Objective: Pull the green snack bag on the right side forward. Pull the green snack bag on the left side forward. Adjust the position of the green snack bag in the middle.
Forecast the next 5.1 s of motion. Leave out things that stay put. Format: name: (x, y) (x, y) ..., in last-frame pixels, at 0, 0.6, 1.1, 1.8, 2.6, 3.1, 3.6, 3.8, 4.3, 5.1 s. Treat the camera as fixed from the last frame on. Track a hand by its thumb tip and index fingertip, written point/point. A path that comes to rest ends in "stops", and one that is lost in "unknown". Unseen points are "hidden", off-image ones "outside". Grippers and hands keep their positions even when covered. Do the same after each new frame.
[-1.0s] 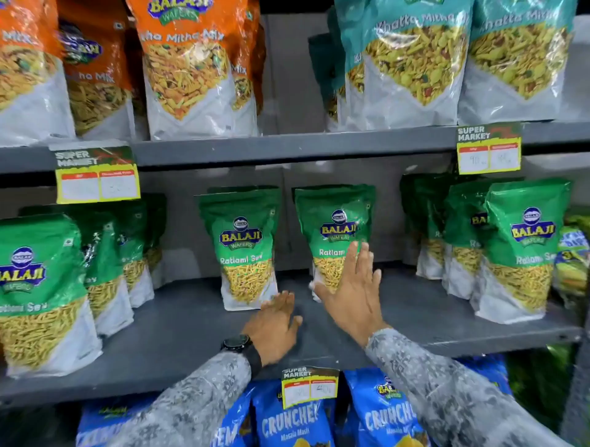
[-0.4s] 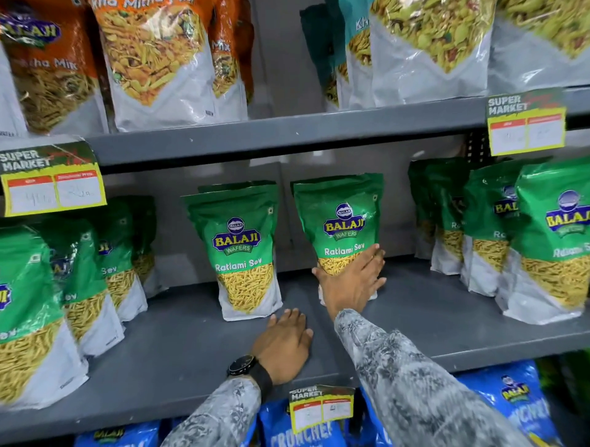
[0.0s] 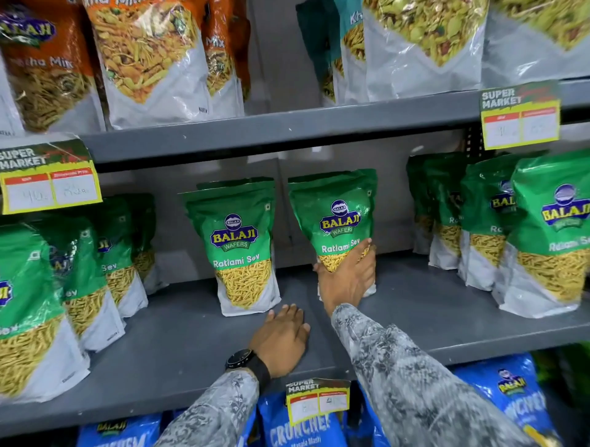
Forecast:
green Balaji Ratlami Sev bag: (338, 232) (360, 249) (374, 255) (380, 257) stops
green Balaji Ratlami Sev bag: (238, 248) (238, 248) (238, 248) (238, 248) (237, 245) (235, 253) (231, 272) (228, 279) (215, 289) (204, 294)
left hand: (306, 324)/(301, 306) (307, 324)/(302, 308) (307, 325)/(301, 309) (210, 323)/(209, 307) (185, 326)/(185, 315) (185, 327)/(185, 314) (186, 328)/(185, 317) stops
right hand: (312, 267)/(368, 247) (337, 285)/(402, 258) (347, 298)/(421, 266) (265, 300)/(339, 245) (199, 278)/(273, 254) (208, 285)/(272, 261) (202, 314)/(276, 283) (198, 324)/(276, 290) (172, 344)/(277, 301) (203, 356)/(293, 316)

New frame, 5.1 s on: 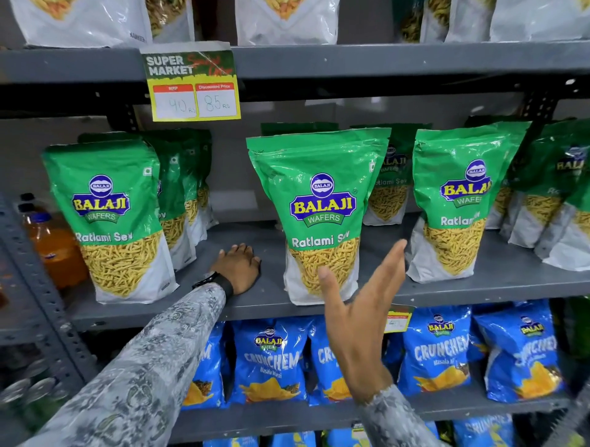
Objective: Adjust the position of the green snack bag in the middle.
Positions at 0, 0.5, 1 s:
green Balaji Ratlami Sev bag: (321, 216) (319, 213) (312, 208)
right hand: (322, 266)/(403, 240) (288, 262)/(361, 229) (284, 255)/(350, 223)

